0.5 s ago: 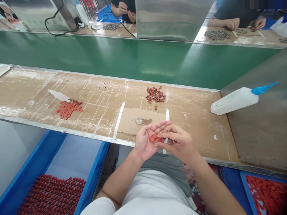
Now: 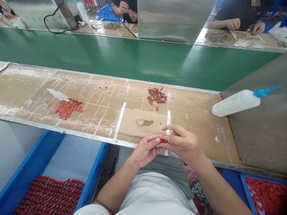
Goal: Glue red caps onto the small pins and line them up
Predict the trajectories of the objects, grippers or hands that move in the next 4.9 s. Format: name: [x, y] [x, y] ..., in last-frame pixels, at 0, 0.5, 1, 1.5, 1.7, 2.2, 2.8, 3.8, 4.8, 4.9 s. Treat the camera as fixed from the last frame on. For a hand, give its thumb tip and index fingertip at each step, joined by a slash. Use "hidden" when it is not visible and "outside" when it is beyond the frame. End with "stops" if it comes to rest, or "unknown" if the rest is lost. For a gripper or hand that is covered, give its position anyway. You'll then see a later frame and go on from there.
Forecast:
round red cap: [163, 140] [144, 137] [137, 136] [137, 134] [138, 134] [135, 132] [135, 129] [134, 128] [149, 132] [150, 132]
small red and metal pin: hidden hidden hidden [151, 107] [152, 105] [155, 109] [141, 116] [143, 116] [158, 131] [158, 131]
left hand: [160, 139]/[166, 136] [142, 138]/[143, 134] [136, 137]/[137, 133] [136, 135]/[137, 131] [137, 136]/[137, 131] [134, 133]/[135, 128] [135, 131]/[134, 126] [134, 130]/[134, 126] [147, 133]/[149, 129] [148, 134]/[149, 130]
right hand: [162, 143]/[161, 139] [156, 109]/[157, 107] [158, 108]/[156, 108] [154, 109]/[152, 108] [155, 108]/[153, 108] [155, 111]/[156, 108] [144, 119]/[140, 116] [144, 118]/[144, 115] [157, 136]/[161, 130] [157, 137]/[161, 131]

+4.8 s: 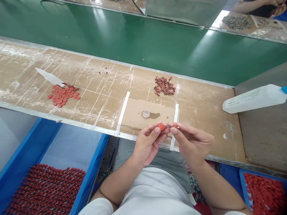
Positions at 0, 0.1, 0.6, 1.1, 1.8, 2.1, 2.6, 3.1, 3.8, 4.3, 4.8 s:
handful of red caps: hidden hidden hidden hidden [152, 133] [154, 133] [162, 133] [167, 134] [169, 134] [173, 136] [175, 135]
round red cap: [161, 127] [162, 127] [164, 127] [163, 127] [164, 127] [166, 127] [176, 127] [181, 129] [183, 131] [188, 138] [190, 140]
small red and metal pin: [174, 126] [174, 127] [173, 127] [171, 127] [171, 127] [173, 128] [184, 126] [187, 125] [189, 126] [195, 131] [197, 133]
left hand: [160, 128]/[160, 123] [161, 128]/[161, 124] [163, 129]/[162, 124] [162, 128]/[161, 124] [164, 129]/[163, 124] [166, 129]/[164, 124] [178, 132]/[173, 124] [183, 133]/[178, 125] [187, 134]/[179, 128] [191, 140]/[182, 134] [195, 143]/[184, 136]
right hand: [171, 132]/[178, 125] [170, 133]/[178, 126] [170, 134]/[179, 127] [169, 134]/[175, 128] [170, 133]/[175, 126] [171, 134]/[176, 127] [181, 131]/[188, 125] [184, 130]/[190, 121] [186, 130]/[190, 122] [190, 136]/[196, 129] [189, 137]/[195, 132]

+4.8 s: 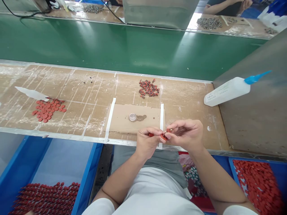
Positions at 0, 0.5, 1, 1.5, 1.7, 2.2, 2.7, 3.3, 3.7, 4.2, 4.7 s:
round red cap: [163, 137] [168, 136] [171, 136] [170, 133] [168, 131] [170, 129] [182, 109] [184, 105] stops
round red cap: hidden hidden hidden hidden hidden hidden hidden hidden hidden [159, 131] [165, 129]
small red and metal pin: [169, 131] [173, 128] [176, 129] [176, 128] [174, 128] [177, 127] [186, 107] [187, 103] stops
left hand: [167, 140]/[159, 135] [170, 137]/[164, 133] [171, 137]/[167, 132] [171, 137]/[168, 131] [170, 135]/[167, 130] [172, 134]/[168, 129] [157, 121]/[164, 123] [152, 121]/[163, 121] [152, 117]/[164, 116] [153, 118]/[167, 116] [156, 123]/[161, 119]
right hand: [163, 135]/[166, 130] [170, 134]/[172, 125] [173, 134]/[177, 125] [173, 133]/[178, 125] [172, 132]/[177, 126] [173, 131]/[179, 123] [186, 110]/[189, 105] [187, 103]/[188, 100] [177, 121]/[178, 115] [161, 135]/[158, 127] [165, 130]/[165, 125]

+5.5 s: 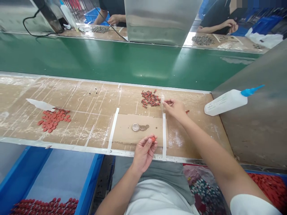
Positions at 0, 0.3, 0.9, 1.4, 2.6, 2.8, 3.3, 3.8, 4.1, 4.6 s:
round red cap: [153, 139] [155, 144] [157, 144] [157, 144] [149, 145] [149, 145] [148, 145] [140, 138] [143, 140] [144, 139]
small red and metal pin: hidden [161, 101] [165, 99] [165, 105] [136, 123] [136, 123] [137, 122] [151, 125] [152, 138] [152, 138]
left hand: [151, 139]/[152, 135] [155, 145]/[156, 140] [157, 146]/[158, 141] [156, 146]/[157, 140] [148, 147]/[150, 141] [148, 147]/[150, 141] [148, 147]/[149, 140] [138, 139]/[139, 134] [141, 141]/[142, 136] [144, 142]/[143, 136]
right hand: [163, 103]/[164, 103] [159, 101]/[161, 100] [163, 101]/[165, 100] [163, 107]/[164, 104] [136, 125]/[133, 123] [136, 125]/[134, 124] [137, 124]/[137, 121] [150, 128]/[152, 124] [152, 142]/[154, 136] [151, 144]/[154, 137]

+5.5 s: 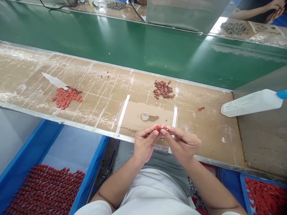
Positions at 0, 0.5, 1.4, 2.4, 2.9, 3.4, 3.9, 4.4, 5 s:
handful of red caps: hidden hidden hidden [155, 136] [157, 135] [160, 137] [162, 139] stops
round red cap: [157, 128] [159, 128] [165, 127] [172, 127] [174, 130] [179, 139] [184, 139] [207, 115] [207, 112]
small red and metal pin: [164, 128] [166, 128] [172, 127] [179, 124] [183, 127] [186, 134] [192, 134] [211, 114] [210, 109]
left hand: [158, 131]/[155, 126] [160, 133]/[157, 126] [164, 131]/[161, 126] [169, 133]/[167, 128] [170, 131]/[168, 127] [175, 139]/[170, 135] [178, 140]/[174, 134] [162, 126]/[171, 129] [162, 126]/[173, 127]
right hand: [163, 134]/[167, 128] [163, 135]/[167, 128] [168, 132]/[173, 126] [172, 126]/[176, 123] [174, 129]/[179, 123] [173, 137]/[180, 129] [181, 138]/[184, 127] [204, 115]/[210, 110] [209, 115]/[216, 109]

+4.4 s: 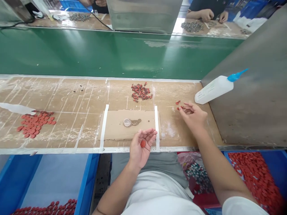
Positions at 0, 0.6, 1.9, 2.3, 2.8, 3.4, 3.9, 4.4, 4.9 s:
handful of red caps: [143, 143] [144, 142] [149, 141] hidden hidden hidden hidden hidden hidden
round red cap: hidden hidden [158, 132] [159, 136] [153, 136] [151, 136] [149, 135] [148, 137] [147, 138]
left hand: [141, 129]/[150, 129] [141, 129]/[151, 127] [149, 128]/[159, 126] [158, 135]/[161, 132] [155, 139]/[152, 129] [150, 136]/[151, 131] [148, 136]/[149, 132] [147, 138]/[147, 134] [147, 140]/[148, 135]
right hand: [179, 109]/[183, 103] [183, 107]/[188, 101] [161, 137]/[160, 127] [161, 139]/[157, 128] [158, 140]/[153, 129] [158, 141]/[151, 137] [157, 106]/[157, 99] [152, 100]/[151, 97] [152, 104]/[152, 102]

